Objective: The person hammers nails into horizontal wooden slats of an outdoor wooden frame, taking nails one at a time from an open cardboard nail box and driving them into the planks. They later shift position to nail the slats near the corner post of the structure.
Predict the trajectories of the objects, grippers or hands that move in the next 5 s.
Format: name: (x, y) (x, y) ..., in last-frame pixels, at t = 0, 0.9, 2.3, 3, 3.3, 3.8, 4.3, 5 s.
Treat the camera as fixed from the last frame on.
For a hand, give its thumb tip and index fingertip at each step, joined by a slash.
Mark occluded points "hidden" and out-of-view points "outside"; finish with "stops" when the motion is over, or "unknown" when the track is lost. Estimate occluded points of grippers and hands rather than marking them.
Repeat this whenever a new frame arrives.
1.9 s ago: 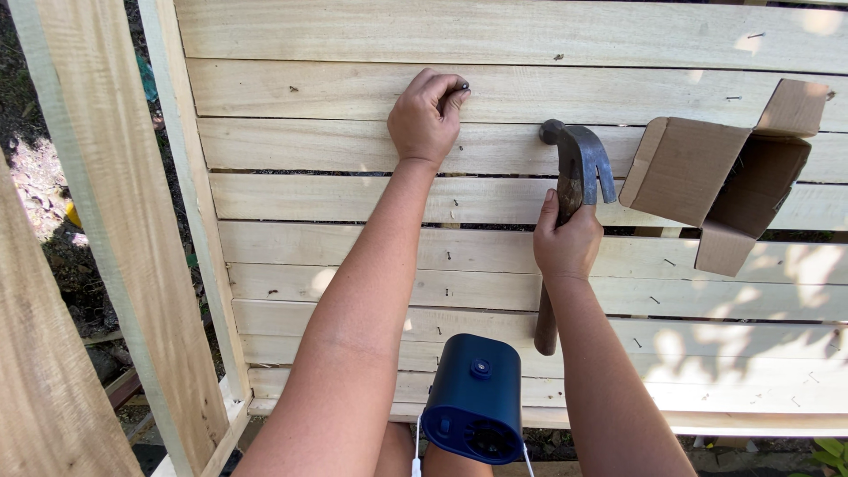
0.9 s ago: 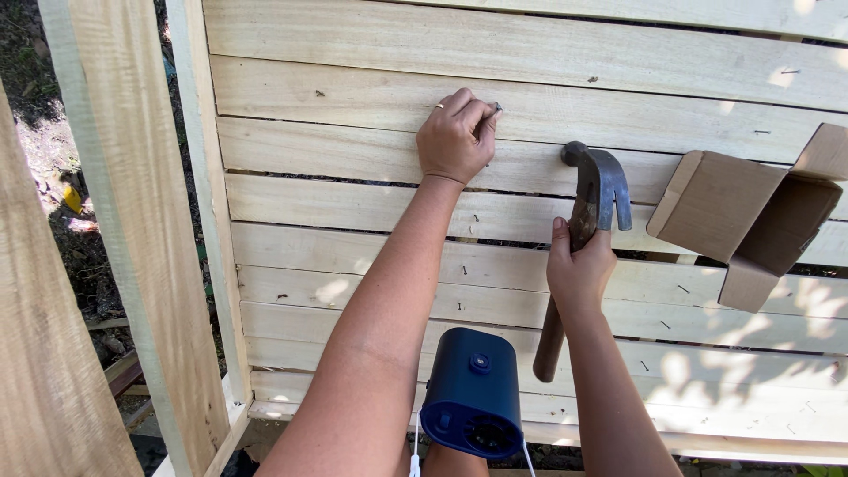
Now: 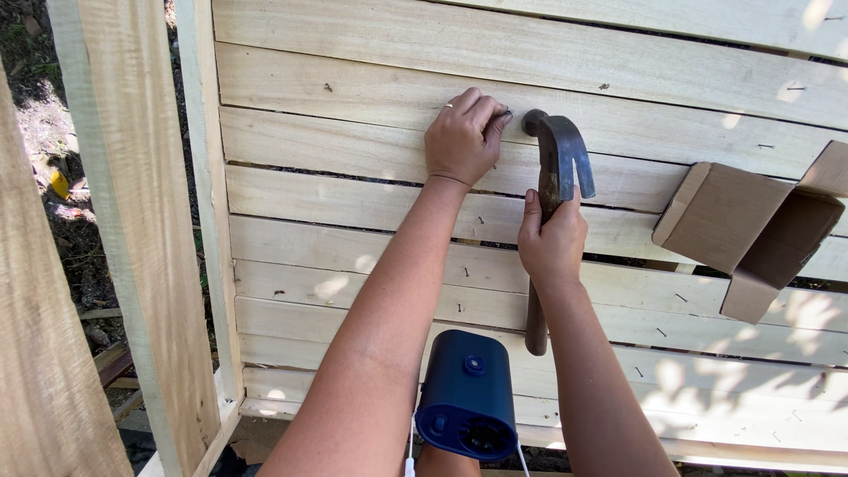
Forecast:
claw hammer with wooden handle: (550, 199) (542, 169) (588, 184) (571, 193) (565, 200) (566, 210) (575, 203) (582, 194)
left hand: (507, 116)/(499, 114) (468, 141)/(474, 98) (466, 145)/(469, 94) (592, 185)/(620, 150) (796, 261)/(797, 261) (710, 265)/(733, 259) (793, 215)/(794, 208) (518, 56)/(515, 48)
right hand: (532, 189)/(553, 185) (521, 161)/(544, 151) (567, 176)/(585, 178) (555, 190)/(577, 194) (553, 198)/(579, 200) (558, 211)/(575, 214) (565, 192)/(595, 195) (566, 184)/(586, 189)

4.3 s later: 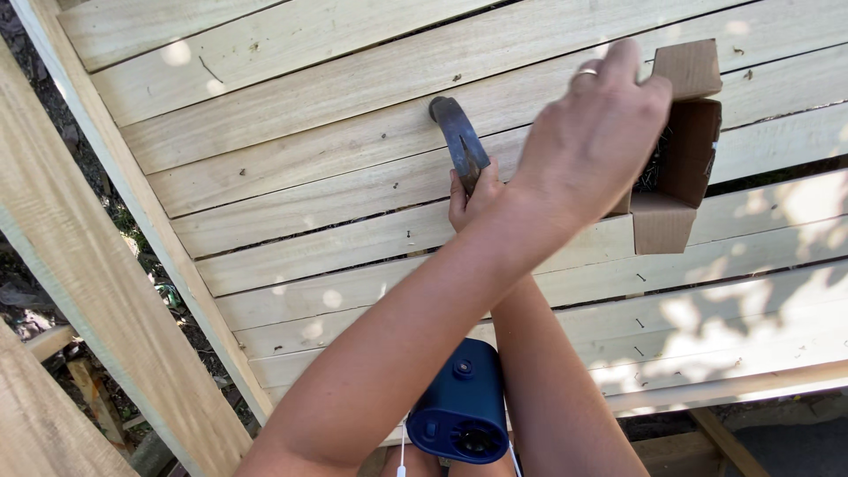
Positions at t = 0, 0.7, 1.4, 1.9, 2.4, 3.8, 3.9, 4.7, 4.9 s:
claw hammer with wooden handle: (470, 175) (474, 164) (471, 163) (473, 164) (473, 161) (394, 110) (398, 113) (419, 122) (415, 126)
left hand: (628, 118)/(629, 110) (356, 70)/(350, 64) (352, 61)/(348, 62) (350, 58)/(345, 64) (349, 58)/(343, 64) (351, 68)/(343, 77) (353, 72)/(345, 78) (348, 119)/(333, 76) (345, 115)/(334, 73)
right hand: (456, 169)/(486, 161) (453, 161)/(477, 158) (449, 159)/(475, 142) (451, 158)/(476, 147) (451, 160)/(474, 155) (363, 111)/(388, 108) (368, 115)/(396, 115) (397, 121)/(421, 111) (390, 117)/(416, 111)

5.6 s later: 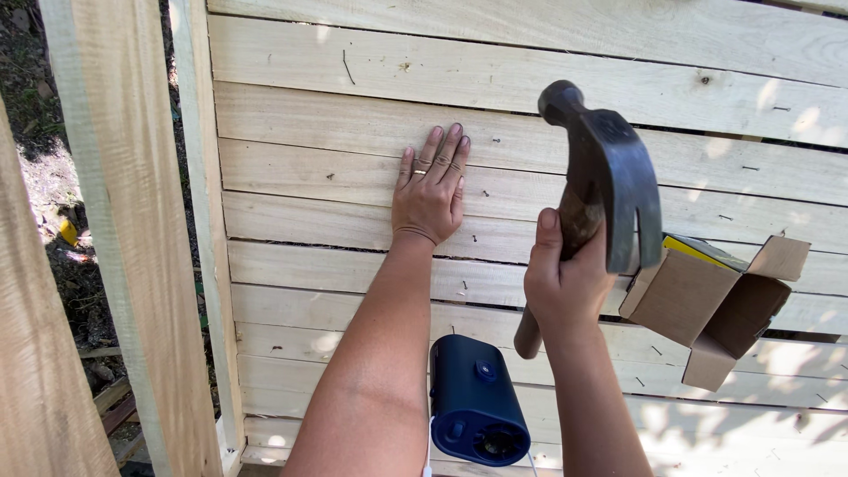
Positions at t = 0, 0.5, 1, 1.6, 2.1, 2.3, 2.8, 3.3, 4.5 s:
claw hammer with wooden handle: (579, 215) (561, 233) (543, 228) (540, 199) (578, 268) (572, 272) (570, 258) (636, 472) (656, 407)
left hand: (458, 178)/(467, 136) (457, 177)/(467, 135) (455, 180)/(465, 137) (453, 179)/(463, 137) (454, 188)/(459, 139) (454, 191)/(459, 145) (621, 357)/(650, 361) (709, 350)/(711, 351) (581, 295)/(575, 280)
right hand: (543, 215)/(563, 204) (528, 232)/(552, 209) (512, 213)/(536, 195) (515, 193)/(531, 194) (560, 256)/(569, 258) (557, 258)/(572, 265) (545, 285)/(554, 285) (628, 462)/(624, 459) (643, 398)/(632, 396)

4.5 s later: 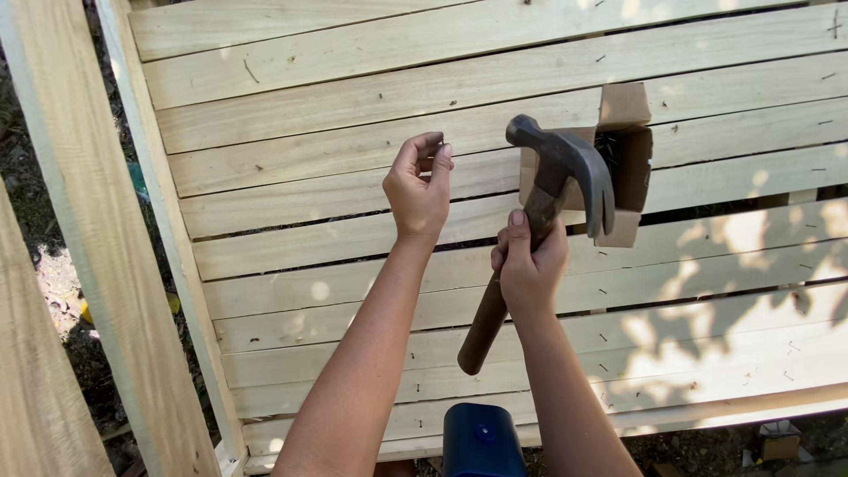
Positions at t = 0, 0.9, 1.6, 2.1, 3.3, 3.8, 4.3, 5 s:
claw hammer with wooden handle: (537, 219) (420, 72) (422, 76) (422, 76) (424, 74) (423, 75) (403, 69) (423, 71)
small metal nail: (441, 142) (368, 30) (366, 38) (368, 40) (377, 44) stops
left hand: (446, 146)/(440, 138) (359, 26)/(353, 29) (362, 33)/(358, 36) (365, 33)/(359, 39) stops
right hand: (518, 210)/(518, 221) (403, 67)/(425, 71) (405, 72)/(430, 73) (405, 71)/(431, 75) (406, 71)/(430, 74) (404, 70)/(424, 70) (388, 65)/(410, 65) (404, 67)/(422, 67)

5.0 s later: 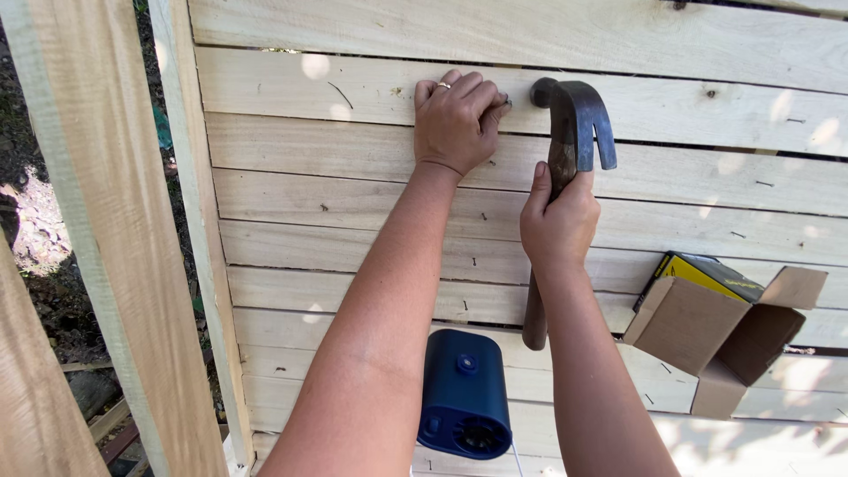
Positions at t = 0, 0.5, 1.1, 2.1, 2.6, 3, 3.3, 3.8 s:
claw hammer with wooden handle: (562, 175) (559, 179) (551, 201) (573, 170) (526, 202) (523, 211) (522, 214) (526, 194)
left hand: (504, 100)/(493, 108) (441, 99)/(402, 49) (437, 101)/(402, 48) stops
right hand: (540, 163)/(560, 164) (541, 166)/(567, 170) (522, 192)/(544, 183) (544, 168)/(556, 173) (505, 189)/(528, 192) (502, 191)/(525, 198) (501, 192)/(523, 199) (503, 185)/(527, 199)

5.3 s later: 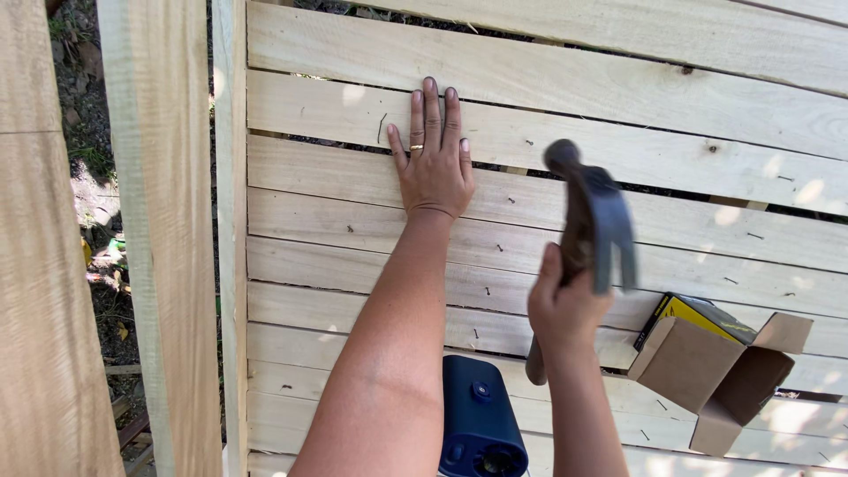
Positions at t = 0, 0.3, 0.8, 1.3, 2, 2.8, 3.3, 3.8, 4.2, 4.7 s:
claw hammer with wooden handle: (575, 254) (619, 241) (603, 284) (596, 291) (596, 291) (604, 292) stops
small metal nail: hidden hidden hidden hidden hidden hidden (536, 154) (533, 87) (547, 77) (547, 82)
left hand: (461, 142)/(450, 90) (461, 144)/(450, 90) (456, 152)/(448, 104) (743, 404)/(781, 414) (703, 377)/(708, 375) (745, 392)/(761, 387) (533, 154)/(538, 153) (538, 89)/(535, 86) (550, 78)/(538, 86) (546, 83)/(537, 90)
right hand: (549, 232)/(566, 223) (594, 228)/(607, 231) (592, 272)/(605, 281) (592, 275)/(608, 285) (589, 283)/(597, 292) (594, 280)/(601, 292) (593, 274)/(603, 289) (593, 272)/(602, 285) stops

